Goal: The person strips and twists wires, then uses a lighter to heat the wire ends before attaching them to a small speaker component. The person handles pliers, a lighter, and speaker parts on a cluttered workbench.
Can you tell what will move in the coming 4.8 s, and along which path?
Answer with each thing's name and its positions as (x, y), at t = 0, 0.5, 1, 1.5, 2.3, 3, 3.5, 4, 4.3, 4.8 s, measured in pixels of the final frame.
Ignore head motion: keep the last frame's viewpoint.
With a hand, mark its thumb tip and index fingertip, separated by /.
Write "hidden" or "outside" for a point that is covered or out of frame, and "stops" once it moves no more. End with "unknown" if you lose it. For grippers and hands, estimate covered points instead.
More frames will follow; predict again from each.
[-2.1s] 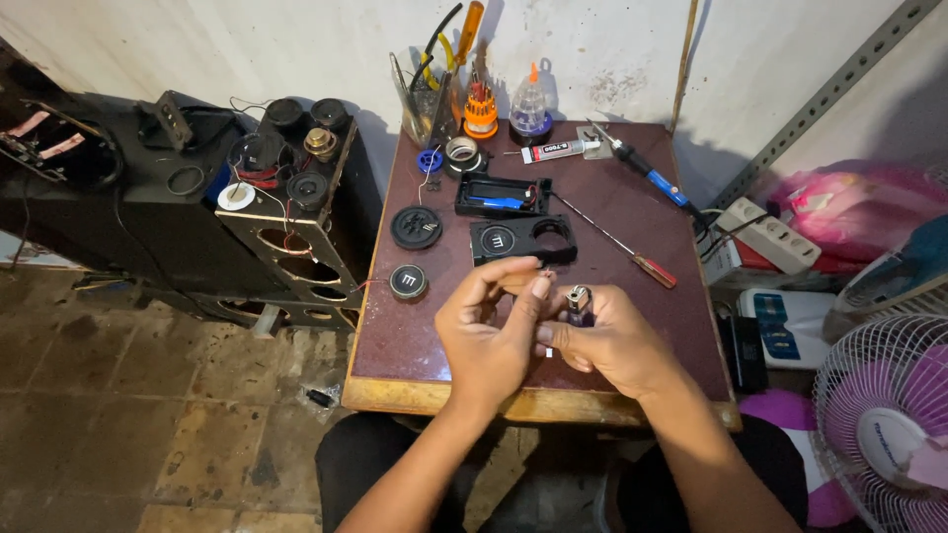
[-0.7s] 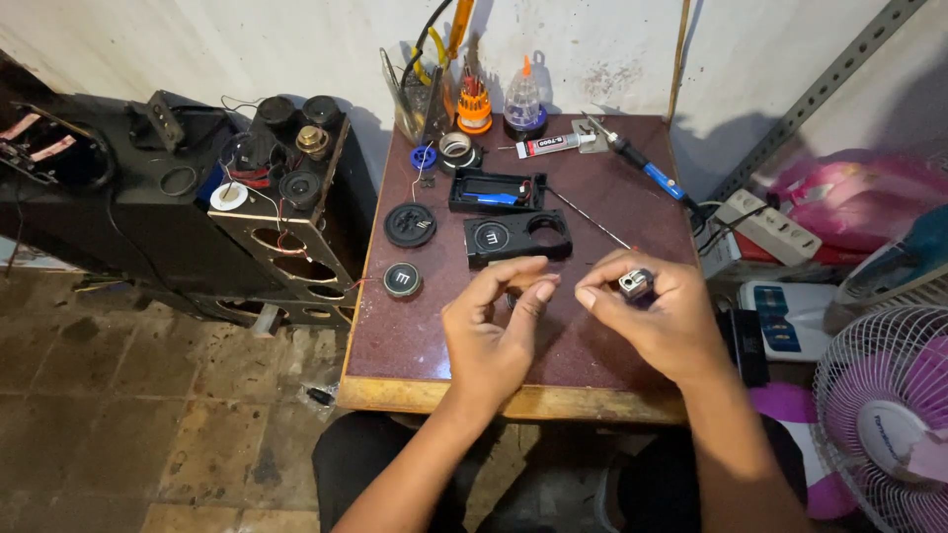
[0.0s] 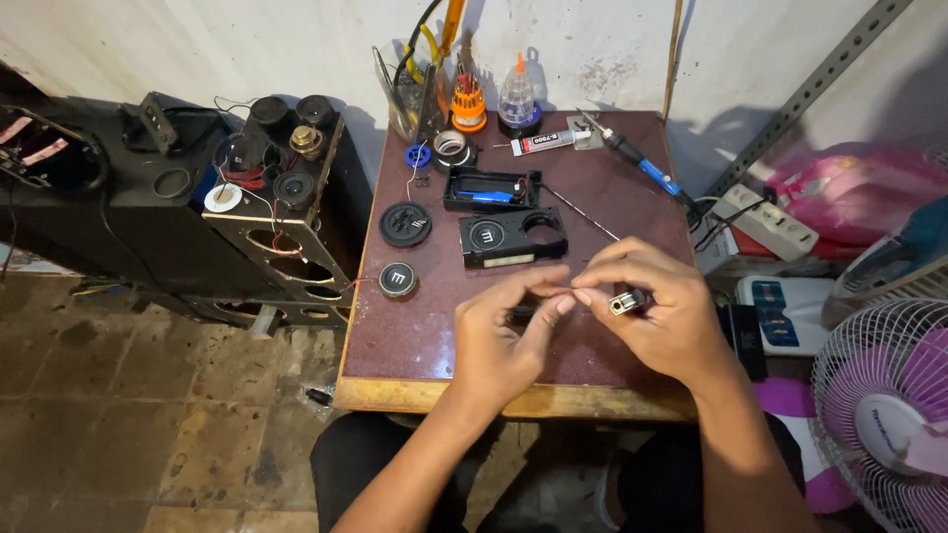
purple lighter: (630, 302) (645, 264) (610, 301) (607, 302) (619, 317) (739, 268) (646, 287) (603, 307) (595, 310) (634, 318)
red and black wire with white connector: (564, 289) (568, 291) (572, 295) (573, 296) (574, 301) (577, 318) (566, 303) (570, 313) (567, 313) (568, 304)
left hand: (571, 294)/(572, 279) (561, 290)/(570, 288) (562, 291)/(566, 289) (565, 292)/(569, 288) (570, 298)/(578, 297) (565, 311)/(571, 313) (562, 297)/(566, 295) (564, 298)/(558, 293) (568, 298)/(559, 293) (564, 295)/(566, 294)
right hand: (578, 290)/(574, 284) (616, 264)/(600, 281) (604, 266)/(589, 302) (599, 262)/(580, 298) (582, 292)/(579, 292) (686, 238)/(686, 242) (600, 296)/(604, 302) (594, 270)/(581, 306) (587, 272)/(575, 308) (578, 297)/(575, 273)

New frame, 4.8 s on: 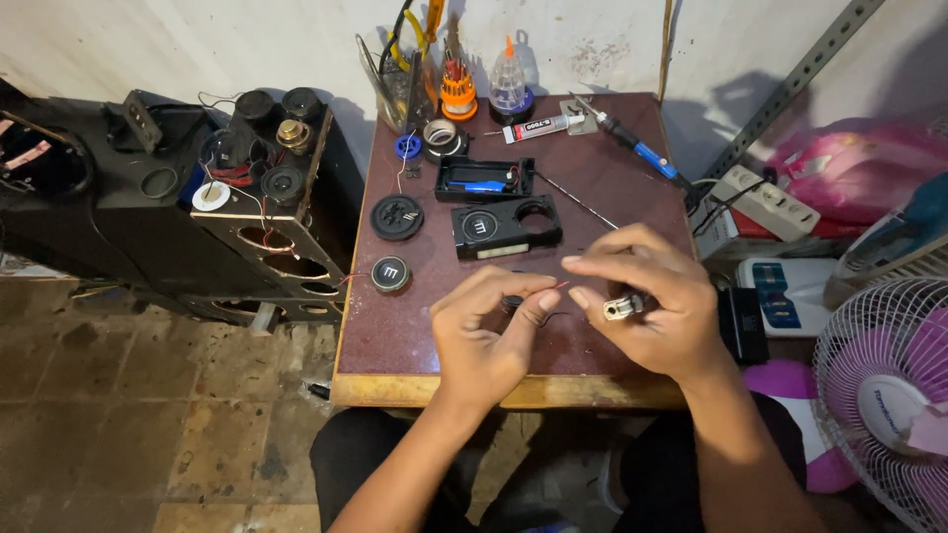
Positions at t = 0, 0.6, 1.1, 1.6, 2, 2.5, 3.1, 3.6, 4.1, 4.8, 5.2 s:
purple lighter: (628, 306) (620, 316) (675, 304) (605, 287) (591, 294) (586, 292) (646, 271) (630, 290) (590, 280) hidden hidden
red and black wire with white connector: (560, 293) (565, 297) (547, 291) (549, 286) (555, 293) (555, 294) (555, 291) (560, 288) (522, 261) (521, 285) (520, 284)
left hand: (556, 285)/(557, 284) (563, 290)/(567, 295) (539, 285)/(540, 283) (547, 283)/(542, 278) (553, 286)/(547, 282) (553, 286)/(547, 282) (552, 286)/(547, 282) (556, 287)/(553, 285) (522, 267)/(518, 258) (513, 255)/(515, 245) (510, 259)/(509, 242)
right hand: (571, 286)/(567, 262) (575, 284)/(573, 292) (613, 317)/(624, 317) (595, 247)/(580, 299) (587, 249)/(575, 295) (581, 249)/(574, 289) (584, 273)/(581, 259) (582, 275)/(577, 267) (581, 297)/(576, 271) (528, 304)/(527, 272) (521, 293)/(517, 292)

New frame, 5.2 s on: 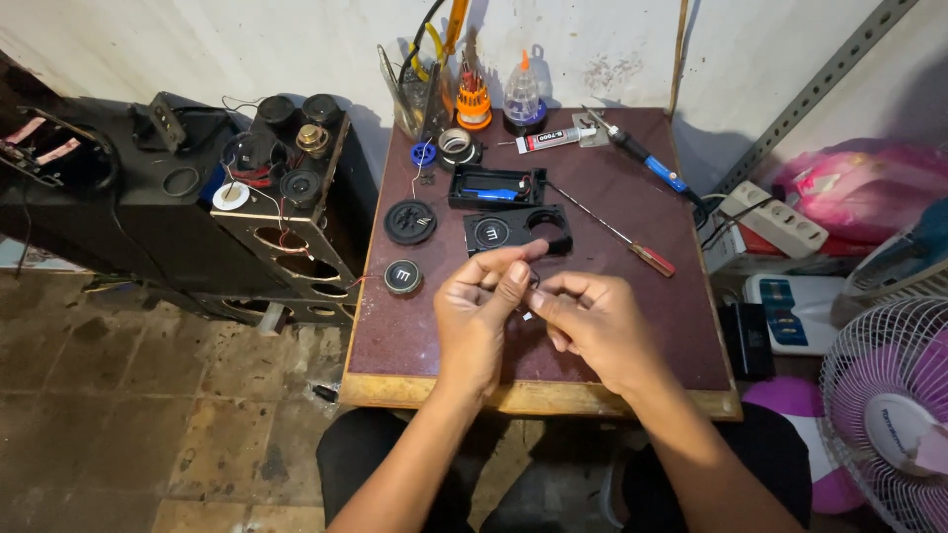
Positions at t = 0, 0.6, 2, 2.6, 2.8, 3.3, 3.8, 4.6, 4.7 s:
red and black wire with white connector: (532, 289) (559, 274) (529, 277) (564, 274) (545, 273) (560, 283) (552, 278) (537, 293) (538, 296)
left hand: (524, 264)/(523, 247) (563, 283)/(572, 278) (504, 252)/(500, 242) (553, 270)/(533, 236) (559, 275)/(551, 261) (561, 278)/(556, 282) (514, 252)/(527, 250) (525, 262)/(527, 256) (530, 267)/(532, 260)
right hand: (532, 298)/(528, 297) (555, 308)/(547, 312) (554, 307)/(551, 282) (568, 286)/(564, 262) (562, 295)/(560, 269) (600, 299)/(588, 285) (589, 299)/(574, 284) (553, 315)/(549, 296) (553, 317)/(547, 299)

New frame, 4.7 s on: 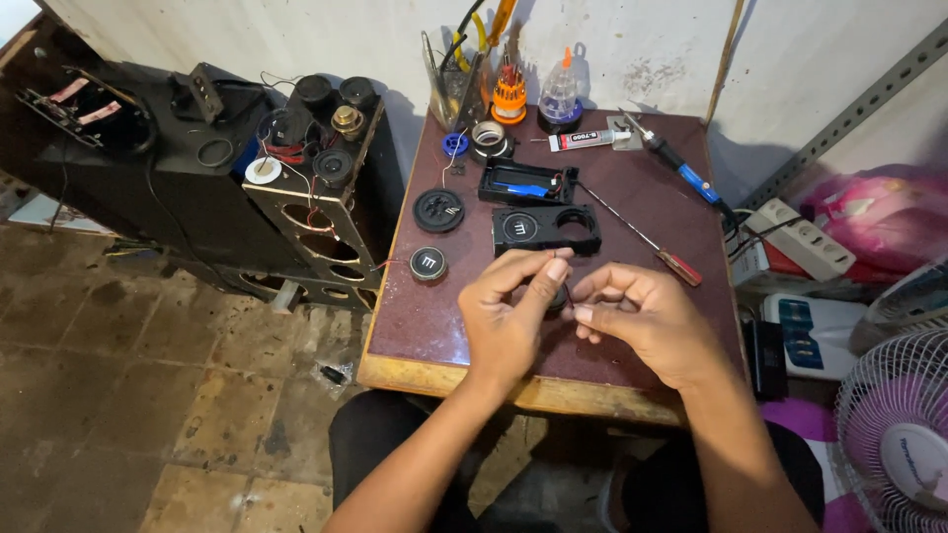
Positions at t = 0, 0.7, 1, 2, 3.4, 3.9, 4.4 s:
red and black wire with white connector: (567, 293) (578, 313) (586, 317) (594, 318) (606, 298) (598, 290) (597, 276)
left hand: (566, 263)/(568, 255) (578, 278)/(585, 278) (589, 290)/(596, 296) (605, 301)/(611, 296) (612, 299)/(616, 287) (600, 285)/(602, 274) (451, 286)/(430, 221)
right hand: (578, 316)/(573, 297) (574, 344)/(560, 329) (582, 343)/(570, 328) (617, 277)/(611, 281) (615, 291)/(621, 281) (619, 276)/(615, 268) (640, 258)/(637, 258)

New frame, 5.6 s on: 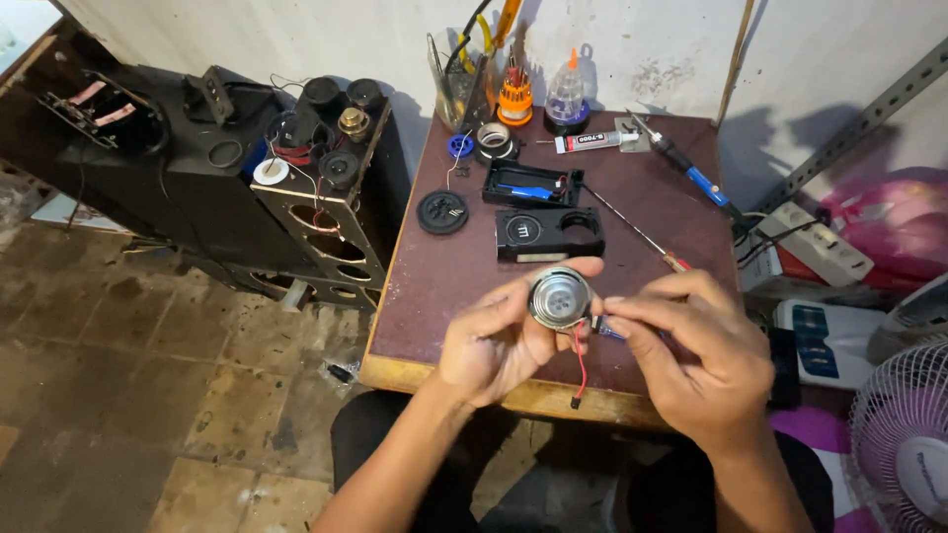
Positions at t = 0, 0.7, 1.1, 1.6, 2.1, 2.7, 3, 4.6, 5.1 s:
red and black wire with white connector: (600, 315) (592, 324) (591, 332) (588, 329) (639, 320) (692, 310) (696, 304) hidden (658, 290)
small round speaker with M logo and red lead: (560, 298) (557, 311) (556, 312) (549, 309) (541, 299) (471, 254) (436, 263) (457, 260) (457, 260)
left hand: (526, 291)/(595, 266) (525, 297)/(596, 283) (523, 301)/(594, 286) (515, 297)/(587, 282) (506, 291)/(578, 269) (470, 258)/(479, 227) (454, 273)/(437, 240) outside unknown
right hand: (617, 312)/(615, 299) (606, 323)/(592, 322) (597, 330)/(605, 329) (592, 326)/(605, 325) (625, 301)/(635, 304) (683, 268)/(672, 256) (684, 268)/(673, 259) (608, 284)/(608, 282) (735, 232)/(733, 224)

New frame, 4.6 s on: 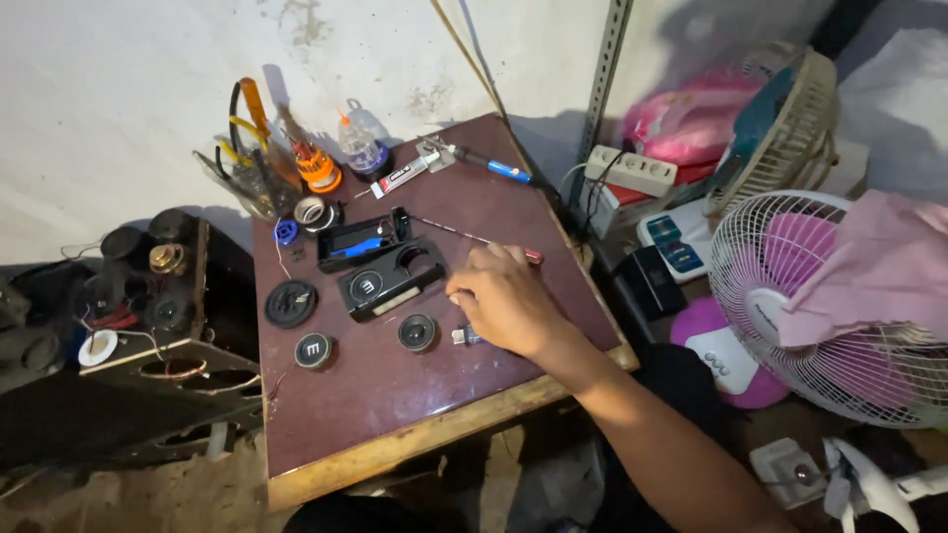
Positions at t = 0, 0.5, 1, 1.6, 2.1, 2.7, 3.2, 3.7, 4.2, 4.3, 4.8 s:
right hand: (459, 301)/(456, 300) (518, 217)/(517, 210) (614, 153)/(620, 158) (631, 155)/(627, 157) (630, 156)/(629, 156) (620, 154)/(629, 146) (619, 157)/(624, 153) (624, 150)/(623, 159) (624, 145)/(635, 142) (631, 119)/(651, 116) (505, 265)/(508, 241)

